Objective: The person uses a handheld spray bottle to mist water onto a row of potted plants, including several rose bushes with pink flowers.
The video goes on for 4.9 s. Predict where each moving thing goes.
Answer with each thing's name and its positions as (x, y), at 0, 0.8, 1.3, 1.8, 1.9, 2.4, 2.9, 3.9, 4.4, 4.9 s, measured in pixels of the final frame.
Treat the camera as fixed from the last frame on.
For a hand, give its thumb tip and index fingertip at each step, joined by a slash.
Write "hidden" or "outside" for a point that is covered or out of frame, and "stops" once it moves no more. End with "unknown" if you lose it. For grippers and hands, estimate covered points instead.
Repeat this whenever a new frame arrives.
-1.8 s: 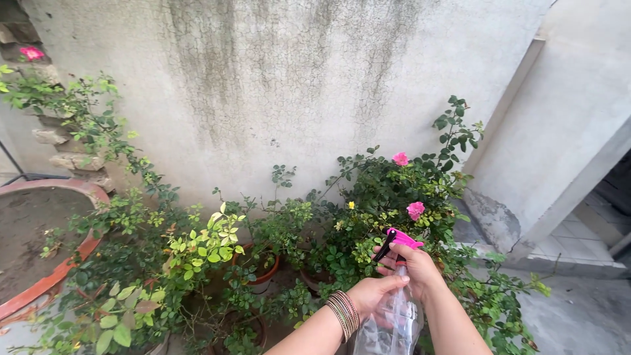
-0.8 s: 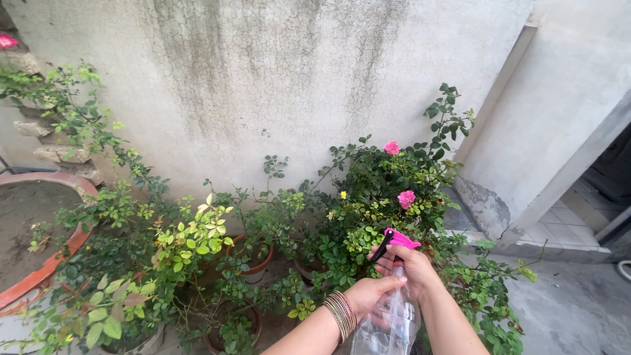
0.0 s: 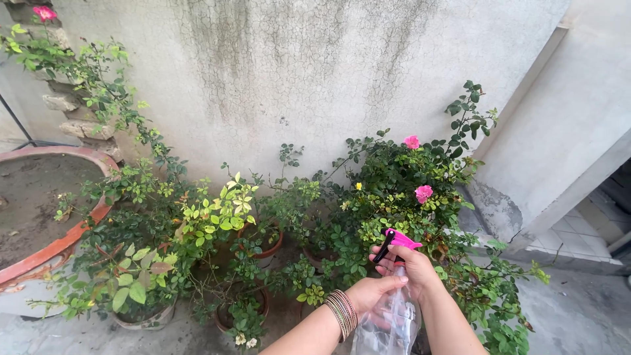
clear spray bottle with pink nozzle: (392, 314) outside outside outside outside outside outside outside outside outside
left hand: (403, 279)/(405, 295) (489, 347)/outside outside outside outside outside outside outside (453, 350)/outside (421, 331)/(423, 340)
right hand: (394, 244)/(383, 243) (462, 295)/(455, 295) (494, 322)/(480, 319) (498, 325)/(482, 321) (501, 326)/(485, 322) (519, 335)/(508, 333) (526, 340)/(510, 336) (455, 305)/(449, 307) (430, 300)/(417, 298) (400, 286)/(388, 283)

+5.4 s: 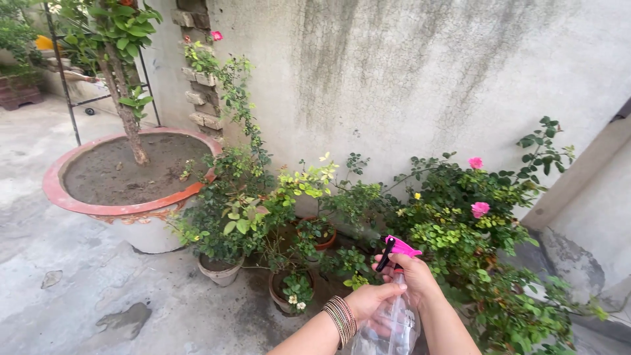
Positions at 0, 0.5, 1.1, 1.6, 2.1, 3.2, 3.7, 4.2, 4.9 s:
clear spray bottle with pink nozzle: (391, 319) (349, 293) (346, 278) (352, 266) (333, 260) (284, 268) (282, 271) (283, 294) (291, 326)
left hand: (402, 286)/(404, 302) (358, 260)/(362, 277) (353, 248)/(354, 263) (359, 234)/(361, 250) (339, 231)/(342, 248) (296, 237)/(306, 253) (293, 240)/(301, 255) (292, 262)/(302, 280) (302, 292)/(310, 308)
right hand: (393, 254)/(384, 253) (353, 233)/(344, 231) (347, 222)/(343, 223) (353, 210)/(349, 211) (334, 207)/(326, 208) (299, 210)/(293, 209) (298, 214)/(292, 215) (305, 238)/(302, 239) (312, 259)/(311, 259)

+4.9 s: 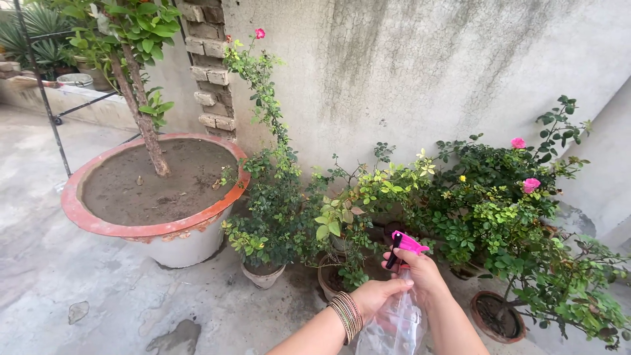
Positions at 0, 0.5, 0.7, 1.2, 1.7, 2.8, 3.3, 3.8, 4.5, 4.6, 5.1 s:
clear spray bottle with pink nozzle: (396, 315) (391, 309) (380, 301) (350, 289) (353, 297) (422, 317) (423, 314) (416, 303) (427, 298) (434, 299) (474, 298)
left hand: (409, 281)/(411, 294) (403, 274)/(405, 288) (391, 267)/(393, 281) (357, 256)/(364, 275) (363, 264)/(369, 281) (436, 286)/(437, 298) (437, 283)/(437, 297) (428, 273)/(433, 285) (439, 269)/(441, 278) (444, 269)/(446, 282) (482, 266)/(486, 282)
right hand: (398, 249)/(394, 249) (392, 244)/(383, 242) (378, 236)/(373, 235) (351, 229)/(347, 229) (357, 236)/(354, 236) (428, 251)/(419, 253) (430, 253)/(422, 253) (421, 246)/(418, 247) (429, 243)/(425, 243) (435, 244)/(427, 243) (464, 241)/(459, 242)

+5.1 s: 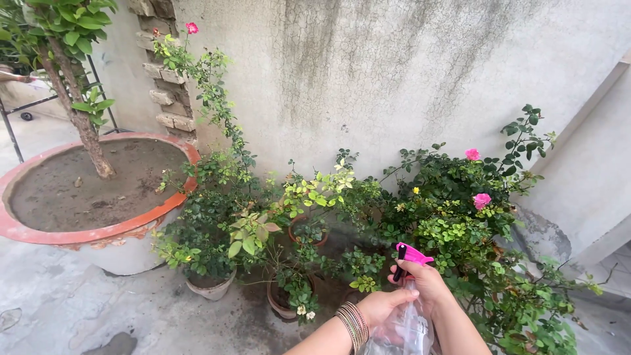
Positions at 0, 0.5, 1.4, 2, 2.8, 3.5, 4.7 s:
clear spray bottle with pink nozzle: (404, 325) (419, 324) (400, 324) (370, 330) (328, 335) (331, 328) (378, 283)
left hand: (412, 291)/(419, 308) (427, 289)/(429, 302) (410, 291)/(413, 308) (379, 295)/(383, 312) (332, 297)/(341, 310) (335, 291)/(343, 306) (378, 252)/(382, 267)
right hand: (401, 260)/(398, 261) (418, 259)/(405, 258) (396, 260)/(391, 259) (367, 265)/(361, 265) (322, 269)/(315, 271) (327, 262)/(320, 263) (359, 232)/(354, 233)

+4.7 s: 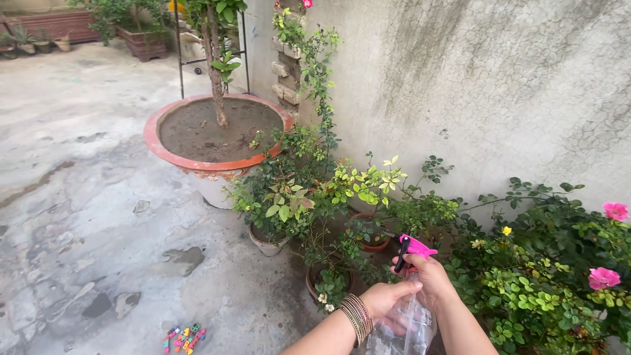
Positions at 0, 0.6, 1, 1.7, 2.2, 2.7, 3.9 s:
clear spray bottle with pink nozzle: (407, 319) (412, 332) outside outside outside outside outside
left hand: (417, 284)/(419, 304) (421, 297)/(426, 316) (432, 324)/(431, 341) outside (485, 335)/(484, 354) (483, 333)/(480, 346) (480, 328)/(477, 344)
right hand: (408, 255)/(402, 254) (412, 267)/(406, 267) (425, 289)/(414, 285) (452, 325)/(441, 320) (471, 298)/(460, 297) (459, 293)/(451, 290) (461, 290)/(450, 287)

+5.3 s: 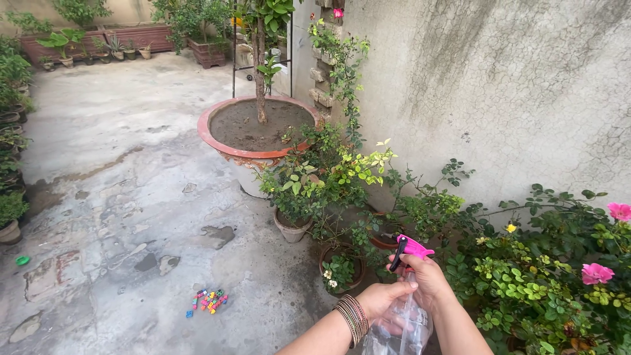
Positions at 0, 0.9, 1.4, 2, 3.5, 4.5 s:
clear spray bottle with pink nozzle: (403, 319) (422, 333) (441, 336) (432, 332) outside outside
left hand: (412, 283)/(415, 302) (436, 299)/(436, 318) (456, 307)/(458, 324) (449, 303)/(455, 321) (482, 343)/outside (490, 341)/(488, 353)
right hand: (404, 255)/(398, 252) (430, 268)/(423, 265) (462, 267)/(448, 270) (457, 263)/(441, 258) (471, 295)/(463, 292) (478, 295)/(470, 288)

